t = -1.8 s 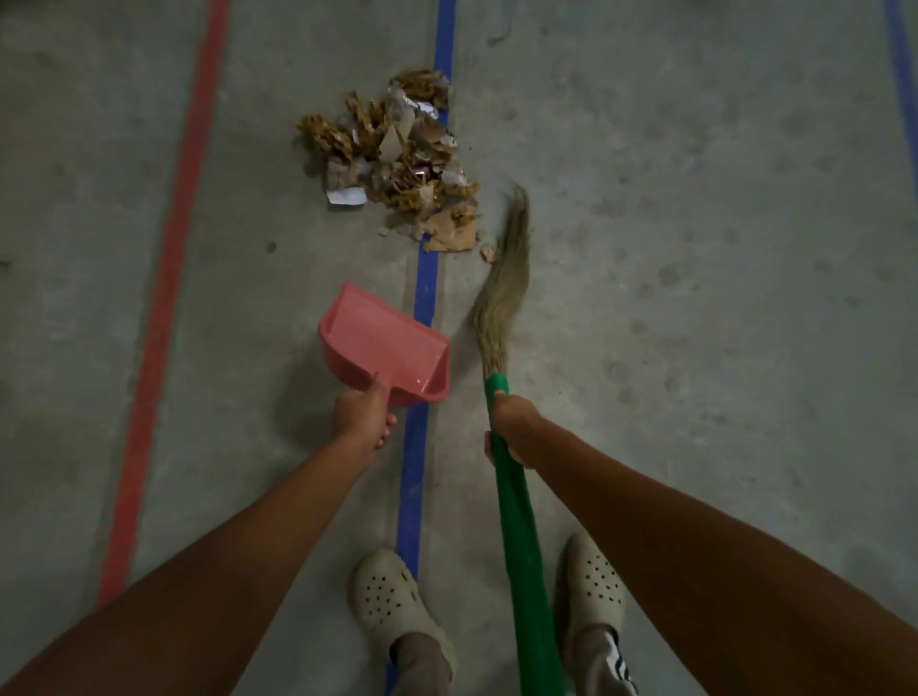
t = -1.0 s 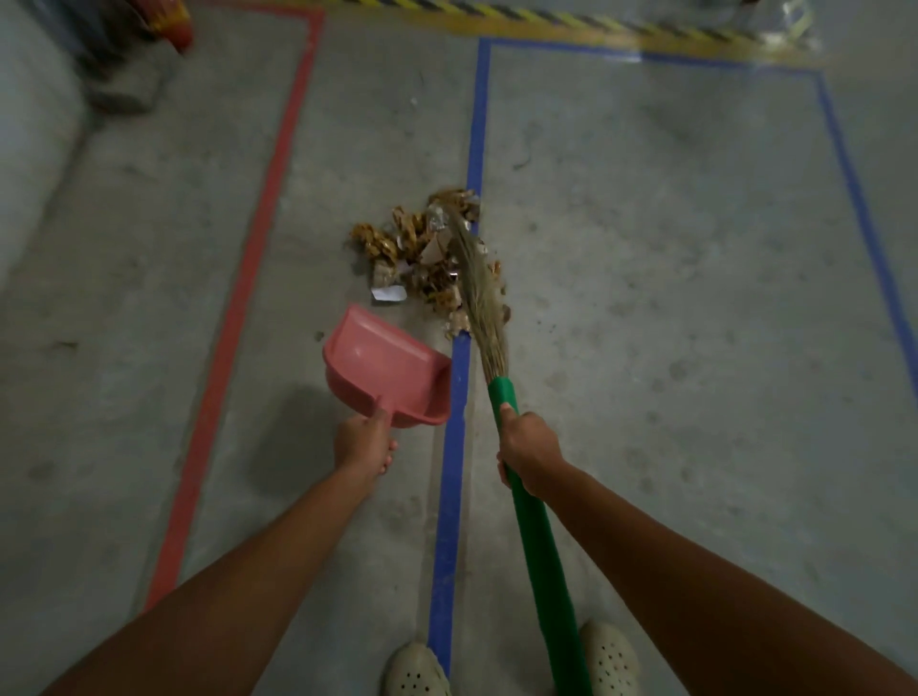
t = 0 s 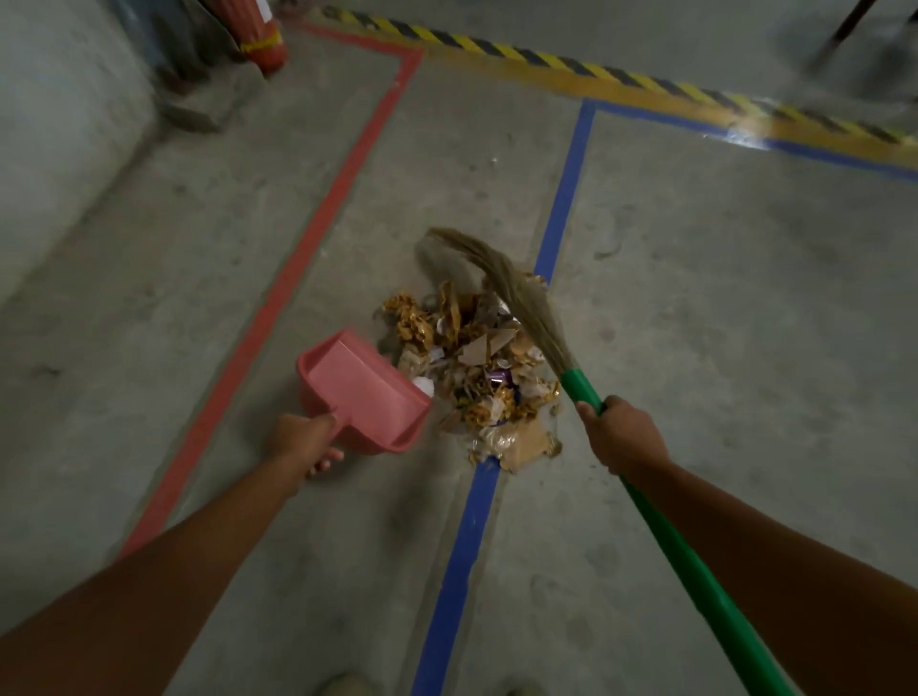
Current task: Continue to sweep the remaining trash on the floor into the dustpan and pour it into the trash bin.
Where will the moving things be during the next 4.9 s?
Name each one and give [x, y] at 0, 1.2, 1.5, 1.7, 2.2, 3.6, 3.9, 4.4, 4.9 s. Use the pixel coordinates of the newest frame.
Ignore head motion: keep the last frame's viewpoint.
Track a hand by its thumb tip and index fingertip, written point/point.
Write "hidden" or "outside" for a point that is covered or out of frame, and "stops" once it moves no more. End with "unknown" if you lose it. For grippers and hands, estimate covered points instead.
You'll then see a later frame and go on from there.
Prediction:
pink plastic dustpan: [363, 393] [360, 383] [359, 370] [362, 351] [376, 281] hidden hidden hidden hidden
grass broom with green handle: [571, 373] [488, 432] [494, 428] [504, 416] [570, 381] hidden hidden hidden hidden
tangle of brown paper strips: [419, 319] [369, 340] [371, 322] [372, 304] [390, 231] [570, 52] outside hidden hidden
left hand: [345, 415]/[341, 442] [330, 397]/[334, 412] [327, 392]/[334, 410] [330, 378]/[337, 397] [332, 317]/[339, 351] unknown
right hand: [581, 399]/[599, 421] [510, 454]/[526, 456] [517, 453]/[533, 450] [527, 444]/[543, 442] [601, 421]/[623, 423] unknown

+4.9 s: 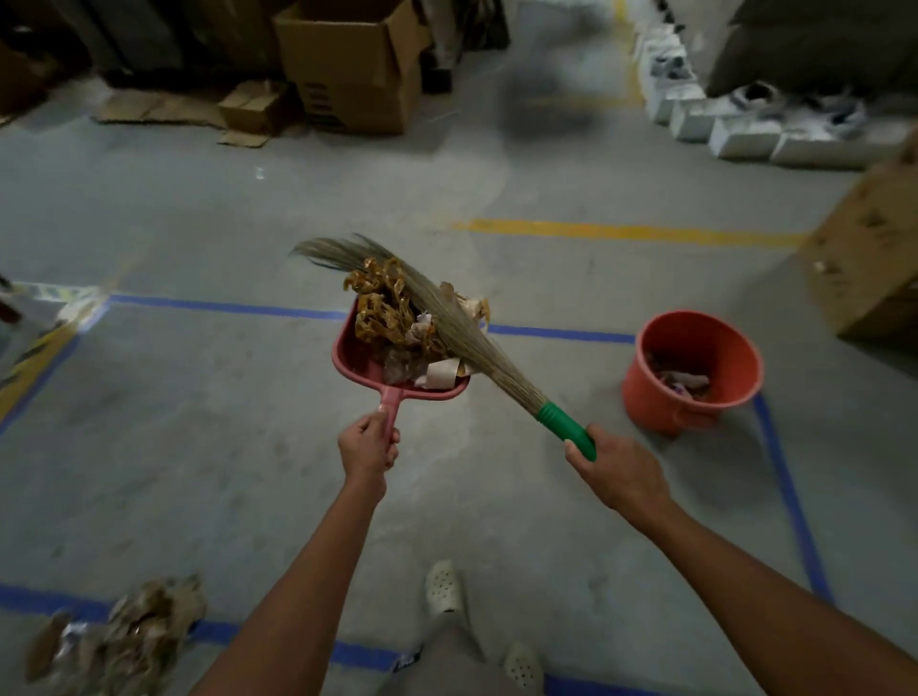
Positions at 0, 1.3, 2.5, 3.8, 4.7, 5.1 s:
pink plastic dustpan: [397, 359] [719, 296] [727, 294] [530, 360] outside outside
grass broom with green handle: [544, 410] [811, 380] [814, 357] [613, 346] [262, 593] [168, 589]
tangle of brown paper strips: [383, 304] [670, 301] [689, 380] [689, 380] hidden hidden
left hand: [384, 411]/[394, 422] [690, 312]/[693, 322] [722, 305]/[705, 314] [544, 394]/[551, 419] outside outside
right hand: [568, 442]/[588, 445] [822, 401]/[832, 422] [820, 376]/[827, 392] [644, 375]/[650, 376] [311, 604]/[327, 574] [195, 591]/[223, 566]

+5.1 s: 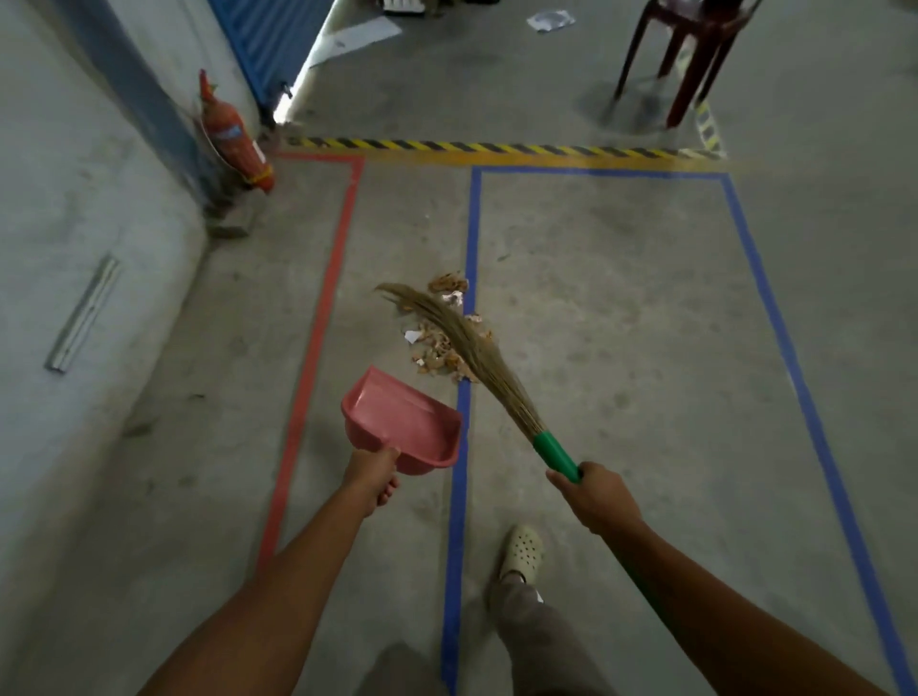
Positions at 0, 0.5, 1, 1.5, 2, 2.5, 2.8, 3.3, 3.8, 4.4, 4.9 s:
pink plastic dustpan: [402, 422] [430, 379] [421, 379] [426, 376] [432, 362] [431, 366] [432, 364] [439, 364] [428, 405] [437, 403] [430, 384]
grass broom with green handle: [541, 438] [517, 383] [519, 376] [514, 380] [499, 382] [488, 389] [499, 384] [514, 387] [531, 406] [501, 429] [500, 410]
pile of cardboard and wrapper scraps: [445, 349] [445, 349] [445, 349] [455, 343] [447, 346] [430, 358] [433, 359] [444, 357] [432, 409] [436, 399] [428, 381]
crumpled white paper ball: [452, 300] [452, 300] [452, 300] [452, 300] [442, 296] [400, 306] stops
left hand: [397, 446]/[394, 468] [421, 392]/[421, 405] [412, 388]/[410, 394] [412, 382]/[409, 389] [423, 371]/[421, 380] [423, 375]/[422, 386] [421, 380]/[423, 382] [428, 386]/[429, 391] [414, 427]/[413, 439] [426, 420]/[426, 429] [419, 409]/[423, 410]
right hand: [544, 469]/[567, 483] [519, 401]/[534, 411] [519, 392]/[531, 402] [518, 393]/[529, 400] [507, 393]/[518, 393] [497, 402]/[506, 400] [508, 403]/[517, 401] [520, 405]/[531, 408] [533, 422]/[545, 430] [507, 444]/[518, 448] [507, 427]/[519, 433]

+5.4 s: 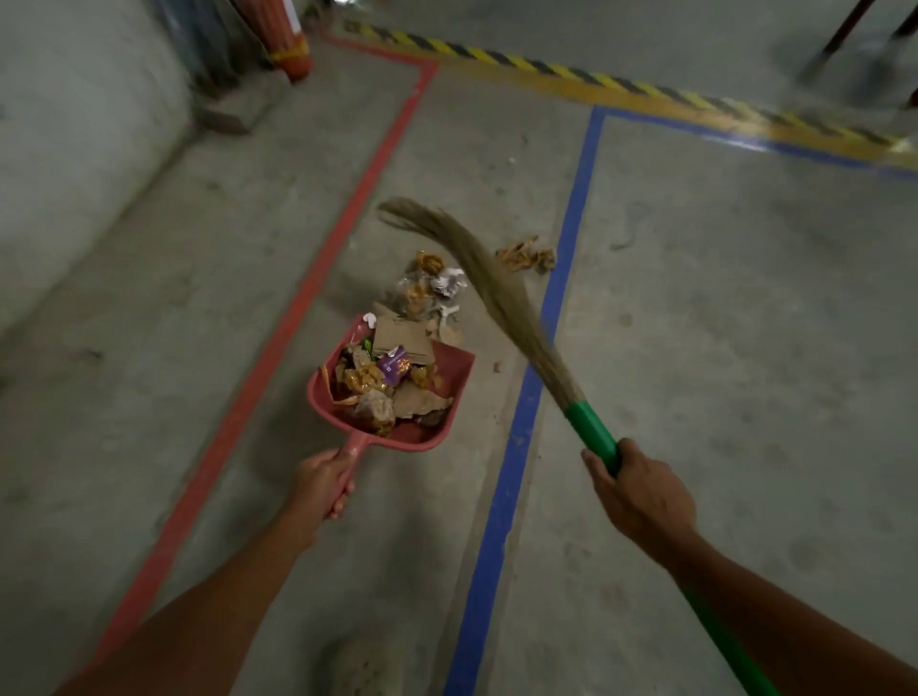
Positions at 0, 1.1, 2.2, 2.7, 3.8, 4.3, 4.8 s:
pink plastic dustpan: [390, 390] [353, 371] [369, 340] [373, 333] hidden hidden hidden
grass broom with green handle: [575, 408] [493, 402] [572, 430] outside hidden hidden hidden
pile of cardboard and wrapper scraps: [390, 373] [365, 363] [368, 329] [376, 307] hidden hidden hidden
left hand: [348, 454]/[355, 464] [324, 400]/[324, 417] [338, 397]/[347, 402] [267, 533]/[306, 530] unknown
right hand: [586, 448]/[615, 470] [508, 422]/[527, 425] [606, 471]/[642, 476] outside unknown

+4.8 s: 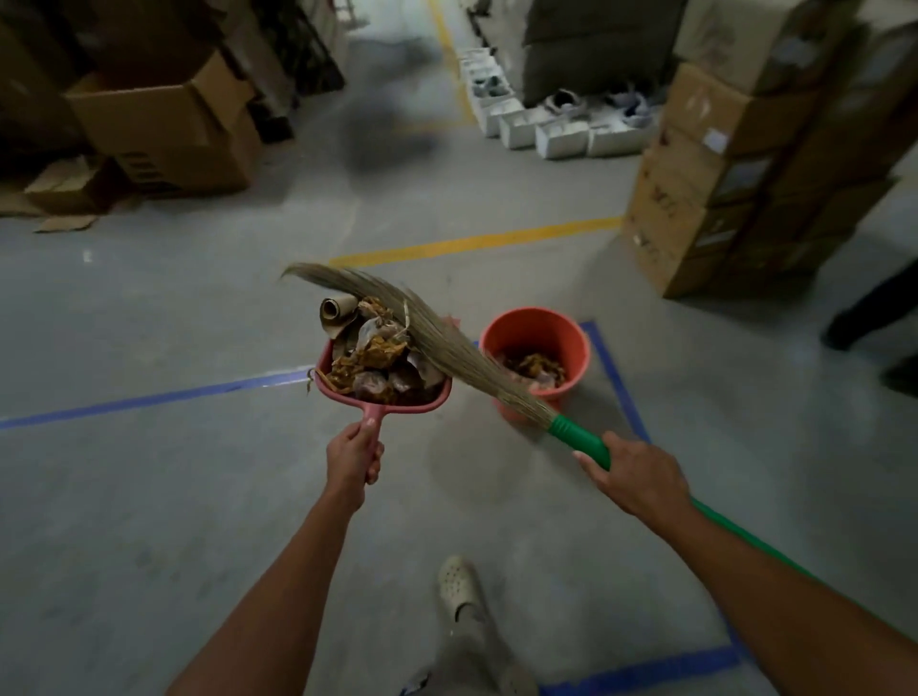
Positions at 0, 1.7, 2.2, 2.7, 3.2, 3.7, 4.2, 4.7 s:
pink plastic dustpan: [383, 372] [523, 323] [524, 316] [501, 344] [334, 489] outside outside outside
grass broom with green handle: [554, 423] [620, 366] [617, 361] [597, 368] [451, 419] [211, 628] outside outside
pile of cardboard and wrapper scraps: [379, 356] [533, 365] [536, 365] [536, 365] [536, 365] [536, 365] hidden hidden
left hand: [372, 425]/[381, 433] [526, 339]/[515, 344] [523, 323]/[513, 339] [500, 360]/[496, 372] [358, 520]/[365, 518] outside outside outside
right hand: [576, 452]/[609, 455] [631, 382]/[646, 392] [628, 379]/[643, 392] [615, 386]/[632, 399] [477, 430]/[496, 427] [247, 626]/[286, 588] outside outside

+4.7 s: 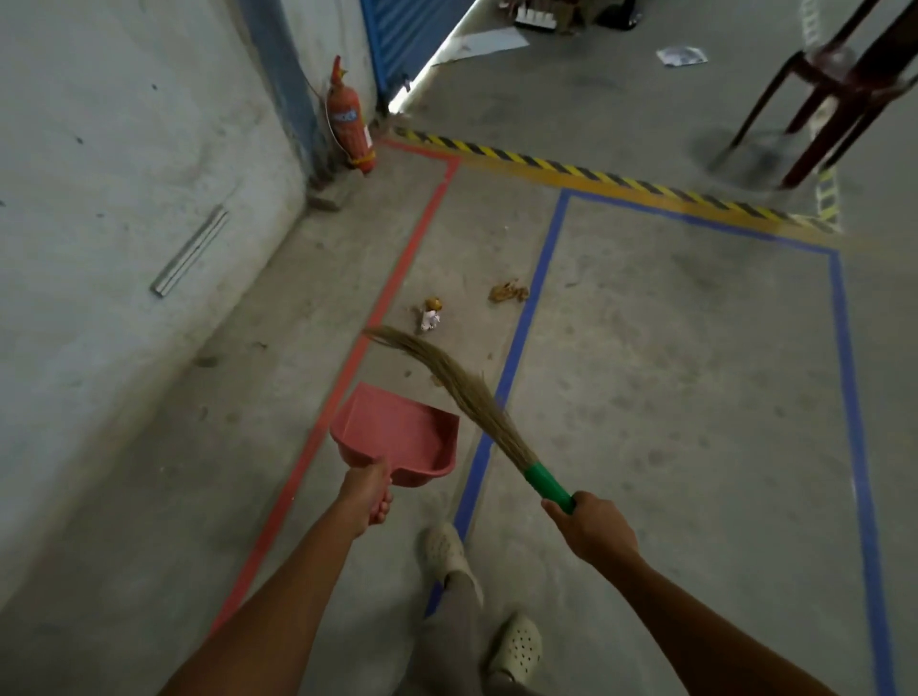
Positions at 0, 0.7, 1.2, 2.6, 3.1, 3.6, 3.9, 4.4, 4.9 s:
pink plastic dustpan: [396, 433] [435, 394] [448, 371] [395, 314] [426, 309] [452, 298] [458, 289] [468, 280] [474, 303]
grass broom with green handle: [532, 471] [522, 422] [528, 381] [440, 340] [472, 342] [519, 318] [549, 310] [543, 305] [536, 335]
crumpled white paper ball: [430, 320] [430, 320] [430, 320] [435, 281] [483, 271] [496, 270] [496, 270] [497, 273] [469, 298]
left hand: [388, 464]/[390, 482] [430, 409]/[431, 418] [444, 385]/[446, 396] [390, 326]/[387, 337] [418, 321]/[414, 334] [444, 308]/[439, 320] [450, 297]/[444, 307] [460, 285]/[453, 293] [460, 309]/[459, 318]
right hand: [543, 499]/[566, 516] [530, 432]/[540, 439] [534, 392]/[543, 401] [438, 349]/[440, 361] [468, 353]/[469, 364] [517, 330]/[520, 343] [547, 320]/[552, 333] [548, 314]/[557, 320] [544, 344]/[553, 347]

